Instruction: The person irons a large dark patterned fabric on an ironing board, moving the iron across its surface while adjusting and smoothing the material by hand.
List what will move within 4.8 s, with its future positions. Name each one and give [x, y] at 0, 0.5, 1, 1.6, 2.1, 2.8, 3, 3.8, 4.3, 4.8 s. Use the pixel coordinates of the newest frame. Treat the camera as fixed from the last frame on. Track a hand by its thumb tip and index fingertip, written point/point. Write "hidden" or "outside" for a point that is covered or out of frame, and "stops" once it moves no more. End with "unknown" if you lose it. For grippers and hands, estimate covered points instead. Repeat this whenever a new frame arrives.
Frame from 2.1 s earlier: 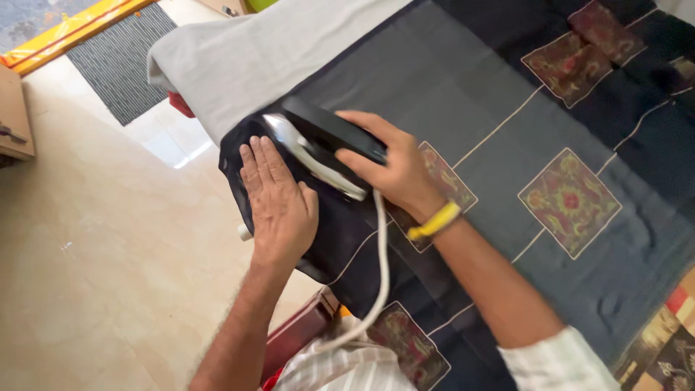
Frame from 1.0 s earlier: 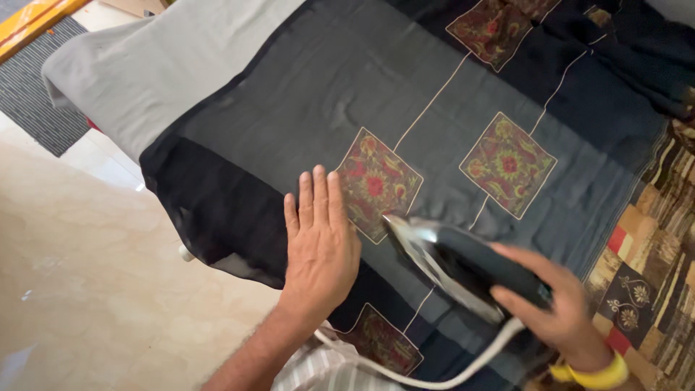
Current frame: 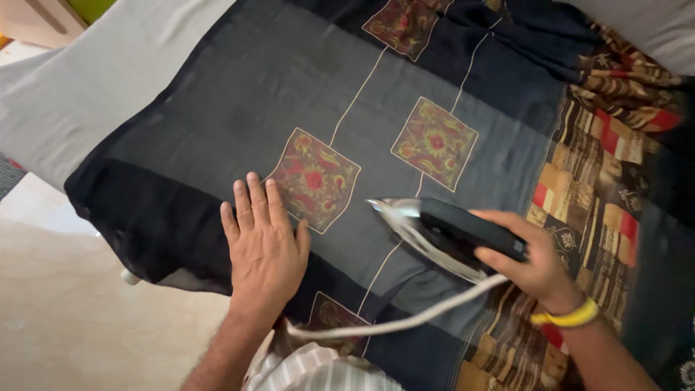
black and chrome corded iron: [447, 237] [340, 133] [275, 94] [362, 81] [436, 106] [481, 194] [481, 225] [492, 244] stops
large dark patterned fabric: [424, 174] [424, 174] [424, 174] [424, 174] [424, 174] [424, 174] [424, 174] [433, 172] [438, 175] [445, 178]
left hand: [304, 222]/[267, 180] [358, 235]/[326, 182] [354, 231]/[331, 184] [363, 238]/[335, 185] [409, 295]/[400, 226] [406, 323]/[443, 307] [422, 354]/[456, 348] outside outside outside
right hand: [477, 251]/[474, 213] [371, 138]/[369, 104] [296, 91]/[294, 53] [384, 83]/[390, 49] [462, 115]/[470, 85] [505, 203]/[507, 173] [498, 243]/[511, 199] outside outside outside

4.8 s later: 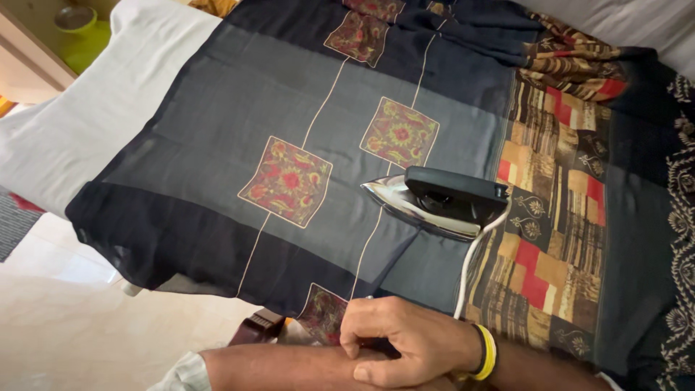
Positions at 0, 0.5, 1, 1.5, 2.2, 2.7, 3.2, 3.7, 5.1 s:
black and chrome corded iron: [443, 202] [443, 202] [445, 187] [355, 120] [426, 139] [419, 166] [383, 157] [383, 195] [396, 209]
large dark patterned fabric: [397, 159] [393, 161] [411, 183] stops
left hand: [451, 382]/[467, 356] [473, 366]/[483, 335] [492, 214]/[459, 162] [386, 107]/[360, 98] [431, 131]/[425, 110] [439, 160]/[414, 144] [397, 150]/[366, 136] [395, 200]/[367, 168] [405, 217]/[377, 190]
right hand: [365, 376]/[359, 353] [424, 340]/[432, 326] [520, 190]/[525, 197] [502, 200]/[511, 202] [502, 201]/[513, 202] [504, 201]/[514, 203] [458, 248]/[460, 223] [524, 264]/[539, 230] [516, 249]/[534, 217]

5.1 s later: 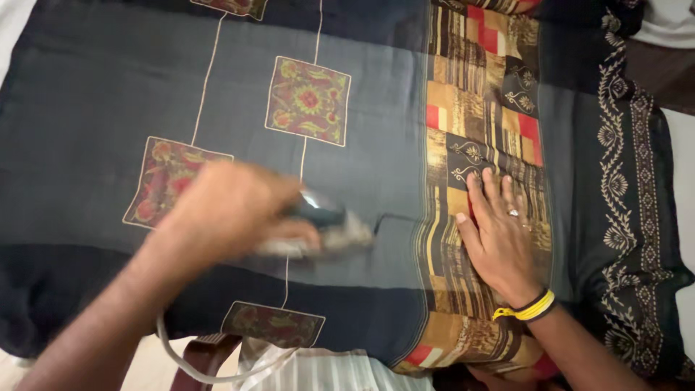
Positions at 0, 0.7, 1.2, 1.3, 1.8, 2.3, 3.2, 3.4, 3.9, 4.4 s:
black and chrome corded iron: [302, 226] [379, 270] [418, 220] [423, 236] [420, 110] [408, 101] [452, 154] [463, 134] [483, 111] [558, 131]
left hand: [319, 228]/[283, 199] [404, 276]/[381, 257] [425, 219]/[424, 192] [439, 239]/[436, 209] [445, 92]/[438, 65] [429, 80]/[422, 54] [387, 113]/[389, 86] [392, 115]/[391, 78] [398, 103]/[389, 59] [456, 154]/[457, 119]
right hand: [460, 216]/[474, 176] [463, 221]/[478, 180] [477, 219]/[489, 181] [479, 219]/[491, 181] [484, 217]/[495, 180] [483, 214]/[493, 178] [459, 132]/[487, 85] [455, 131]/[497, 78] [485, 119]/[515, 80] [561, 134]/[597, 101]

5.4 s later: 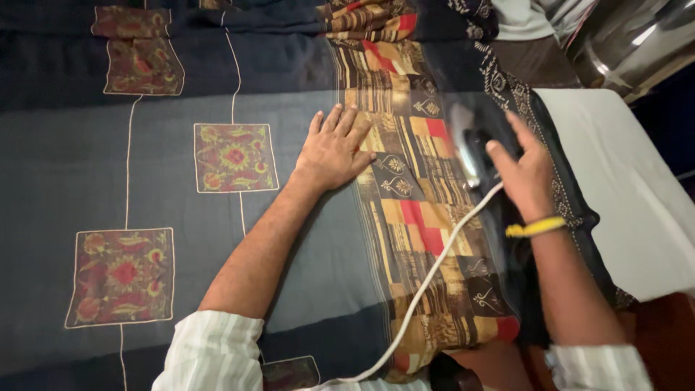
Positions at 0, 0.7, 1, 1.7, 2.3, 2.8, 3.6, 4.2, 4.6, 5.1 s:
black and chrome corded iron: [480, 143] [494, 146] [405, 239] [398, 259] [300, 177] [403, 241] [539, 259] [581, 257] [498, 264] [417, 225]
left hand: [372, 153]/[367, 116] [343, 146]/[342, 113] [328, 172]/[335, 139] [321, 165]/[325, 152] [229, 128]/[234, 120] [247, 137]/[245, 123] [355, 221]/[358, 186] [411, 295]/[422, 248] [405, 258]/[413, 222] [390, 212]/[384, 180]
right hand: [490, 147]/[508, 114] [490, 149]/[512, 115] [432, 248]/[431, 202] [425, 266]/[413, 222] [312, 195]/[298, 149] [420, 254]/[413, 208] [546, 276]/[569, 235] [596, 260]/[618, 226] [526, 278]/[532, 234] [446, 259]/[458, 206]

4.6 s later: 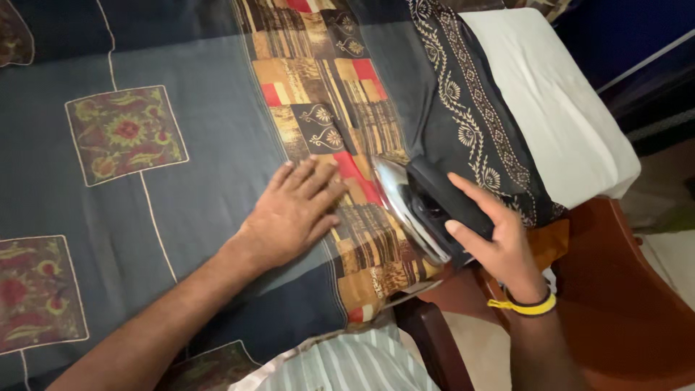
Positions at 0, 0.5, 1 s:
black and chrome corded iron: [430, 212] [341, 185] [350, 187]
large dark patterned fabric: [217, 174] [217, 174] [228, 153]
left hand: [338, 220]/[343, 181] [314, 173]/[305, 138] [371, 190]/[315, 121]
right hand: [456, 222]/[460, 178] [374, 217]/[385, 158] [520, 198]/[540, 194]

